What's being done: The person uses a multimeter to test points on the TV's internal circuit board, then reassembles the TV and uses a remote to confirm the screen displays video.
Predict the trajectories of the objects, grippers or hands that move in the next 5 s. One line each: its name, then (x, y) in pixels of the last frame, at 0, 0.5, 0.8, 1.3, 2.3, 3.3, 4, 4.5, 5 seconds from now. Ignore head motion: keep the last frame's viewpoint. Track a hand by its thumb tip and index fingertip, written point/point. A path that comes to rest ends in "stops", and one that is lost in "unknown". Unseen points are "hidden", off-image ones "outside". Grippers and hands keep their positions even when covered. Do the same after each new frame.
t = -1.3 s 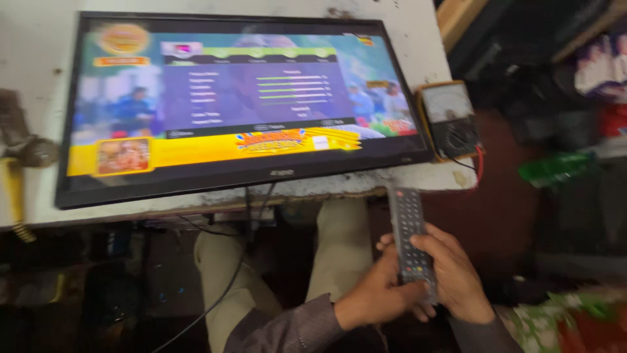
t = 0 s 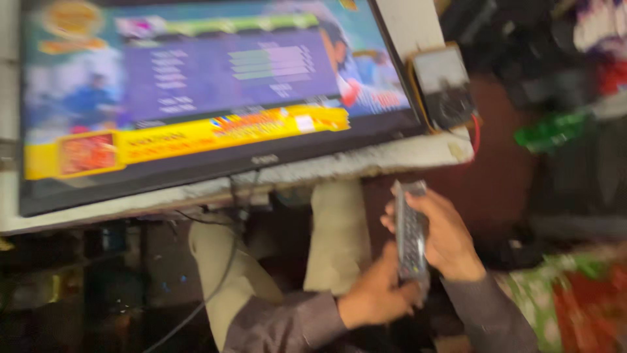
black remote control in plastic wrap: (411, 241) (413, 234) (413, 232) (410, 240) (411, 237) (406, 219) (403, 234) stops
left hand: (419, 285)/(412, 259) (420, 280)/(408, 249) (420, 280)/(408, 247) (422, 284)/(415, 258) (418, 279)/(410, 250) (413, 264)/(402, 217) (409, 280)/(406, 254) (412, 277)/(405, 254) (415, 280)/(405, 253)
right hand: (413, 197)/(398, 191) (410, 196)/(399, 194) (412, 197)/(398, 190) (416, 203)/(398, 191) (410, 210)/(398, 193) (411, 206)/(397, 194) (421, 193)/(396, 190) (416, 191)/(391, 188) (414, 195)/(389, 196)

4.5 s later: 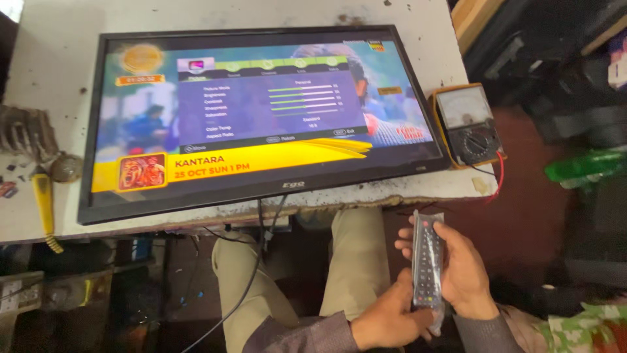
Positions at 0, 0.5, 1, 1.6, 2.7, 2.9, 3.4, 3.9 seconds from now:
black remote control in plastic wrap: (428, 269) (428, 268) (441, 262) (432, 242) (425, 268) stops
left hand: (433, 313)/(427, 289) (436, 318)/(427, 287) (454, 313)/(442, 275) (424, 270)/(420, 236) (439, 316)/(433, 286) stops
right hand: (439, 225)/(413, 219) (437, 228)/(411, 227) (444, 215)/(415, 218) (435, 211)/(412, 207) (421, 227)/(408, 231) (424, 229)/(410, 231) (430, 233)/(410, 229) (428, 235)/(412, 228)

